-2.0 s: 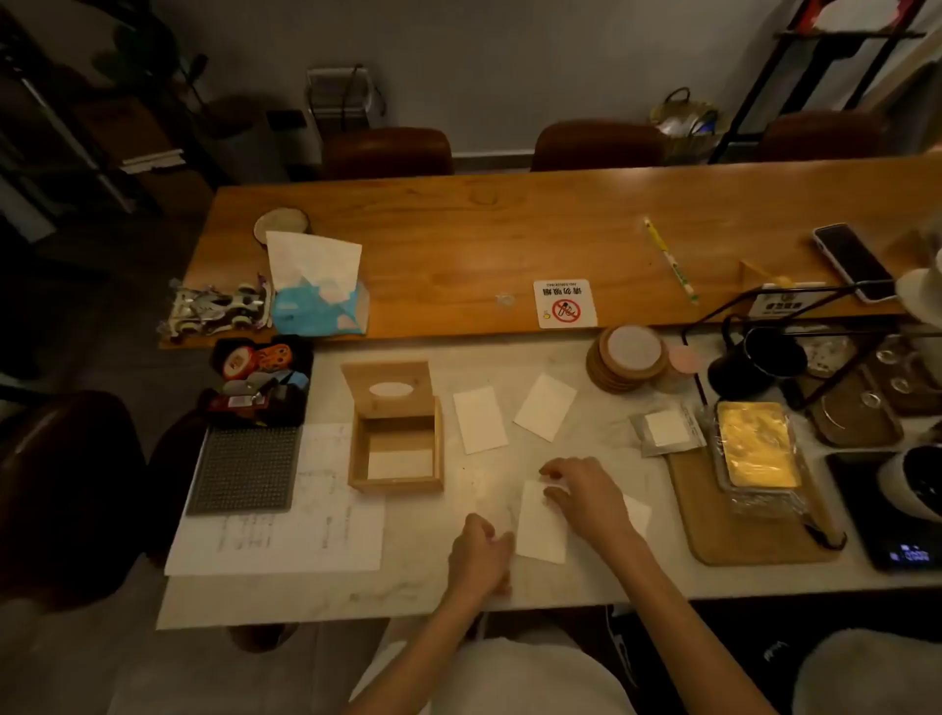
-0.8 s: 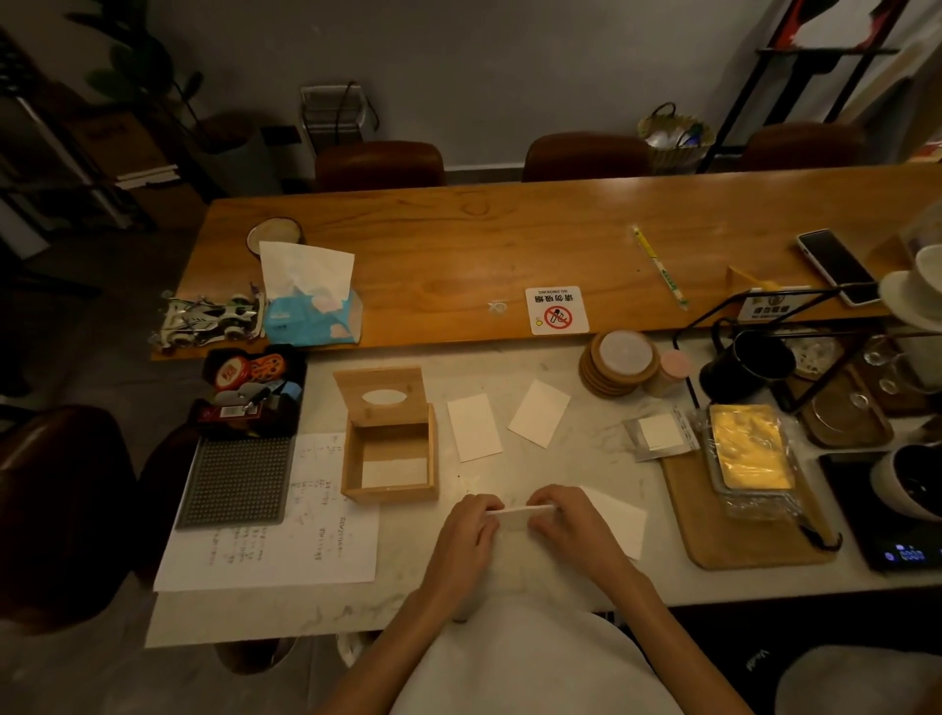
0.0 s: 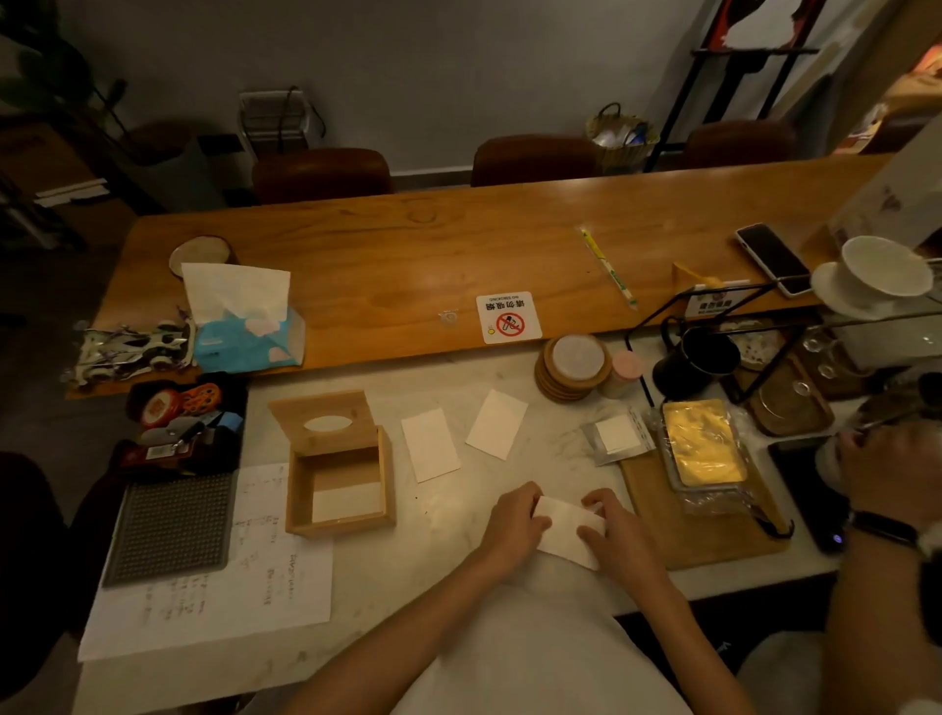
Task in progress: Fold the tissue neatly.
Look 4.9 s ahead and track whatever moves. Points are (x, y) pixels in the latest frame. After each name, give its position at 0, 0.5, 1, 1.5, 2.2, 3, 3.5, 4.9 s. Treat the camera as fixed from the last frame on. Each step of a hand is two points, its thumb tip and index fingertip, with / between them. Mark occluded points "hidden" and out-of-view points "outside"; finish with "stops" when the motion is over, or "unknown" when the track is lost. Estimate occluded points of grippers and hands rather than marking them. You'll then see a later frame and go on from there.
folded white tissue: (567, 531) (568, 536) (495, 455) (497, 437) (432, 453) (448, 543) (236, 614) (236, 621)
left hand: (548, 519)/(541, 511) (541, 529)/(541, 494) (479, 464)/(462, 462) (493, 442)/(474, 447) (451, 470)/(449, 474) (441, 556)/(408, 501) (213, 619)/(217, 594) (217, 631)/(221, 594)
right hand: (582, 530)/(584, 505) (582, 535)/(588, 516) (503, 440)/(504, 417) (508, 423)/(506, 399) (436, 427)/(415, 420) (476, 554)/(474, 541) (261, 611)/(249, 594) (255, 628)/(270, 590)

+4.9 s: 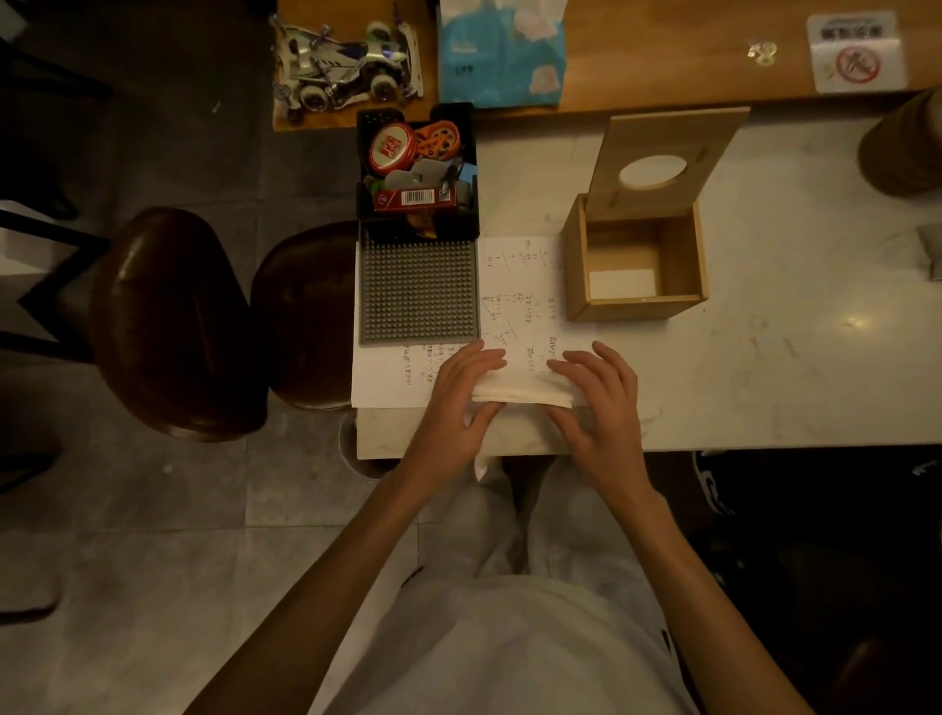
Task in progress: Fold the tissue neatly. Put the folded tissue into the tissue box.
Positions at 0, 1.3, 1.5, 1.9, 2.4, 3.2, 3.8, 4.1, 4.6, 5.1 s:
folded white tissue: (523, 389) (766, 288) (768, 227) (643, 240) (610, 276) (592, 283) (634, 275) (622, 278) stops
wooden tissue box with hinged lid: (637, 251) (637, 251) (637, 258) (639, 251) (635, 258) (636, 256) (628, 263) stops
left hand: (501, 396)/(505, 361) (576, 267)/(568, 252) (600, 267)/(577, 222) (593, 271)/(567, 230) (582, 282)/(577, 245) (584, 280)/(577, 252) (607, 265)/(604, 232) (578, 274)/(580, 259) (581, 285)/(581, 284) (604, 290)/(581, 293)
right hand: (548, 398)/(553, 365) (775, 301)/(740, 294) (785, 234)/(774, 203) (671, 207)/(624, 196) (634, 258)/(595, 253) (615, 277)/(584, 252) (691, 236)/(671, 233) (675, 260)/(660, 255) (659, 272)/(665, 270) (648, 261)/(673, 286)

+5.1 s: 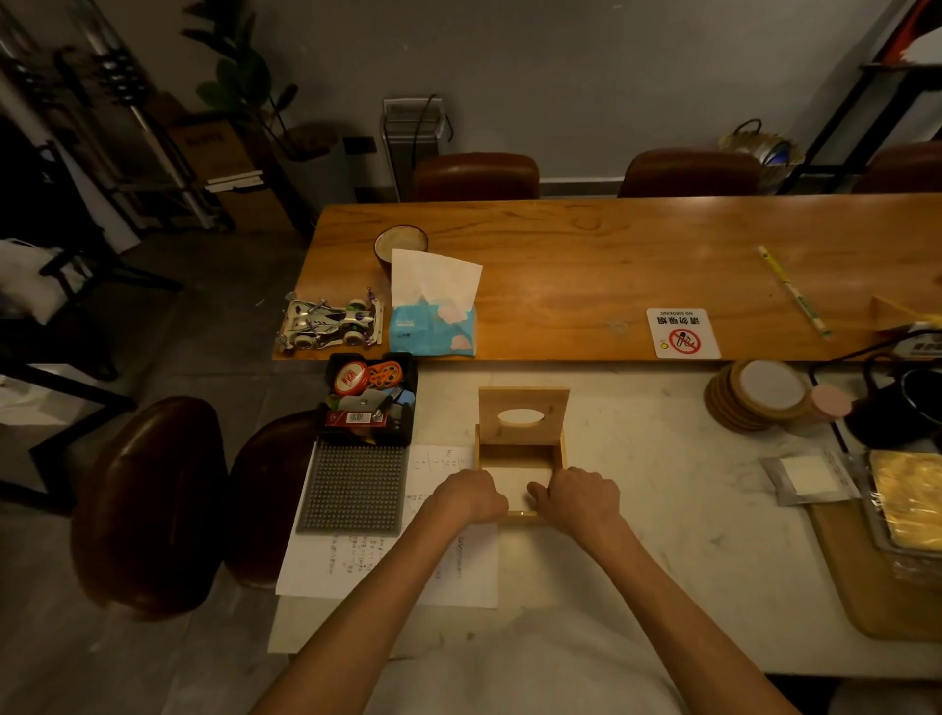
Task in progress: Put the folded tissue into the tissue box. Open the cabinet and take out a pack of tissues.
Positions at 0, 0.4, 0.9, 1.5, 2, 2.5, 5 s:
left hand: (493, 501)/(483, 499) (474, 459)/(490, 468) (479, 464)/(480, 459) (488, 636)/(449, 576) (505, 660)/(469, 584) (502, 644)/(466, 588) outside
right hand: (532, 478)/(559, 498) (577, 454)/(562, 449) (608, 460)/(561, 461) (537, 656)/(557, 590) (536, 653)/(558, 582) (591, 679)/(645, 668) (411, 532)/(429, 517)

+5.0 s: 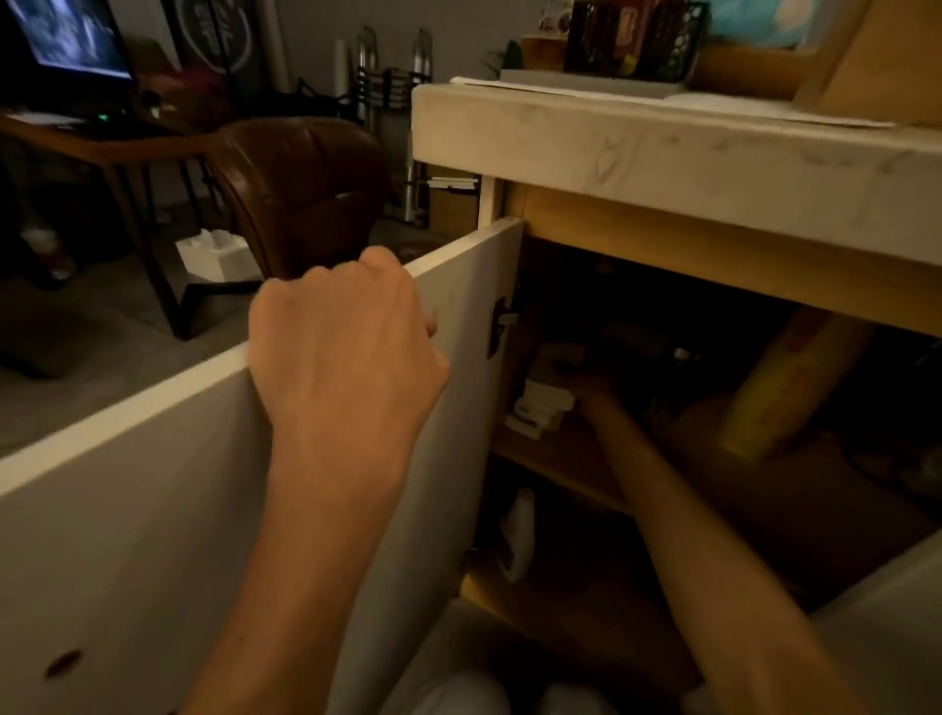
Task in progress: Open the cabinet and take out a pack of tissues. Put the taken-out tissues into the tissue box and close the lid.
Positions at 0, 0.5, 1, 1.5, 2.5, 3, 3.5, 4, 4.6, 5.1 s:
white cabinet door: (316, 509) (282, 529) (342, 361) (302, 473) (771, 361) outside hidden hidden hidden hidden
thick stack of white tissues: (551, 380) (560, 367) (591, 384) (621, 224) hidden outside outside outside outside outside
left hand: (435, 304)/(379, 300) (435, 308)/(377, 301) (312, 258)/(336, 335) (196, 463)/(217, 532) (896, 349)/(904, 441) outside outside outside outside/(921, 29) outside
right hand: (550, 357)/(570, 376) (570, 360)/(552, 363) (592, 351)/(566, 380) (618, 135)/(589, 256) unknown

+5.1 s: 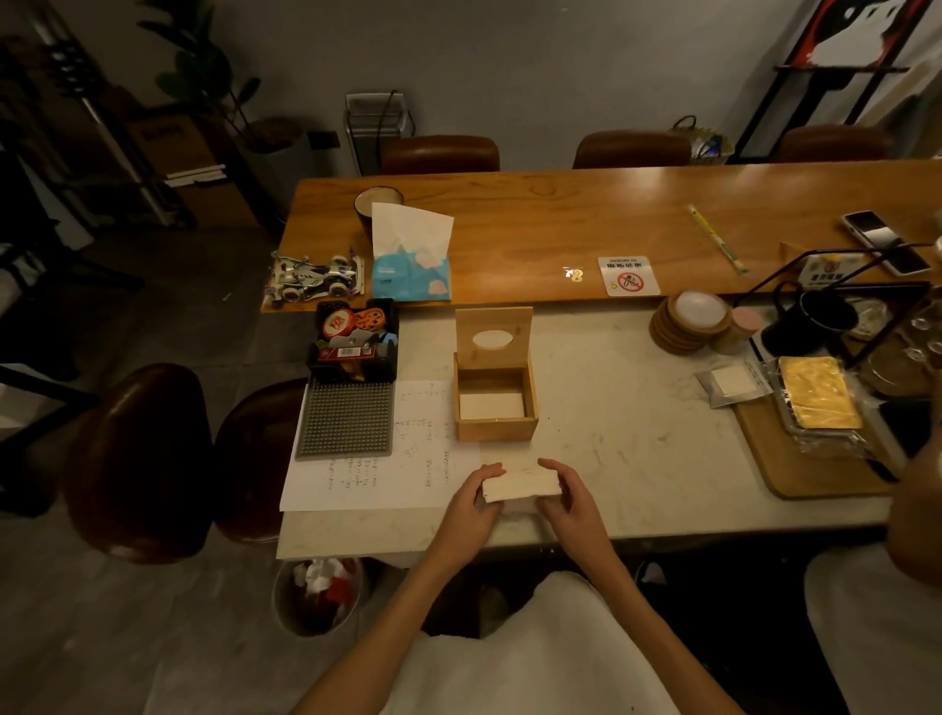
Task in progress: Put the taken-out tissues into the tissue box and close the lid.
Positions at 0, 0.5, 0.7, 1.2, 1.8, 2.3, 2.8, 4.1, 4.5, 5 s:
thick stack of white tissues: (521, 484) (520, 479) (520, 482) (520, 486) (534, 507) (575, 456) (496, 382) (483, 405) (490, 403) (493, 405)
left hand: (501, 503)/(500, 467) (504, 494)/(506, 463) (501, 494)/(506, 467) (497, 478)/(490, 469) (519, 475)/(519, 466) (454, 403)/(452, 385) (454, 407)/(456, 389) (452, 409)/(458, 391) (458, 424)/(451, 366) (465, 401)/(467, 392)
right hand: (540, 498)/(542, 461) (537, 492)/(537, 461) (536, 495)/(533, 462) (543, 481)/(543, 468) (533, 506)/(523, 480) (582, 463)/(559, 452) (497, 382)/(476, 357) (486, 409)/(474, 394) (502, 382)/(462, 378) (519, 399)/(509, 380)

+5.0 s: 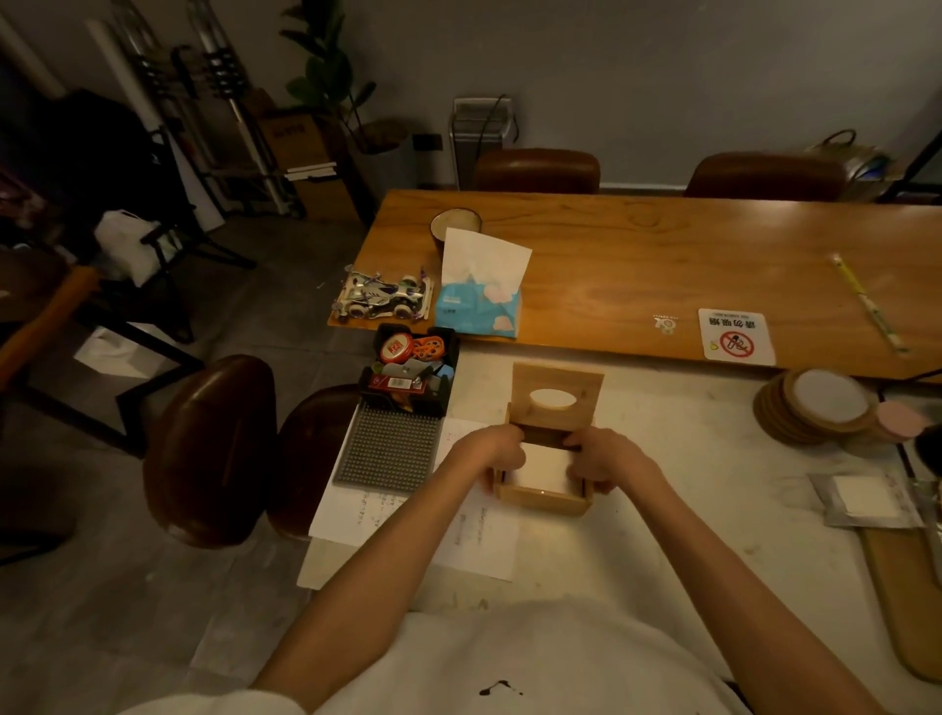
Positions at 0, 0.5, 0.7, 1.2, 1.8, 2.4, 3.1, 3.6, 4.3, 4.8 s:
wooden tissue box with hinged lid: (546, 458) (514, 461) stops
thick stack of white tissues: (543, 469) (515, 471) (512, 476) (509, 477) (509, 477) (510, 480) (512, 476) stops
left hand: (512, 460)/(517, 447) (476, 465)/(482, 460) (478, 480)/(482, 466) (476, 498)/(479, 469) (482, 504)/(479, 471) (477, 500)/(476, 466) (496, 474)/(491, 493) (460, 438)/(460, 439) (472, 412)/(482, 424) (488, 483)/(467, 428)
right hand: (573, 469)/(567, 441) (548, 460)/(531, 443) (545, 467)/(532, 446) (542, 490)/(542, 468) (543, 485)/(538, 459) (551, 481)/(540, 458) (540, 472)/(545, 480) (574, 416)/(575, 396) (542, 397)/(533, 407) (521, 453)/(516, 445)

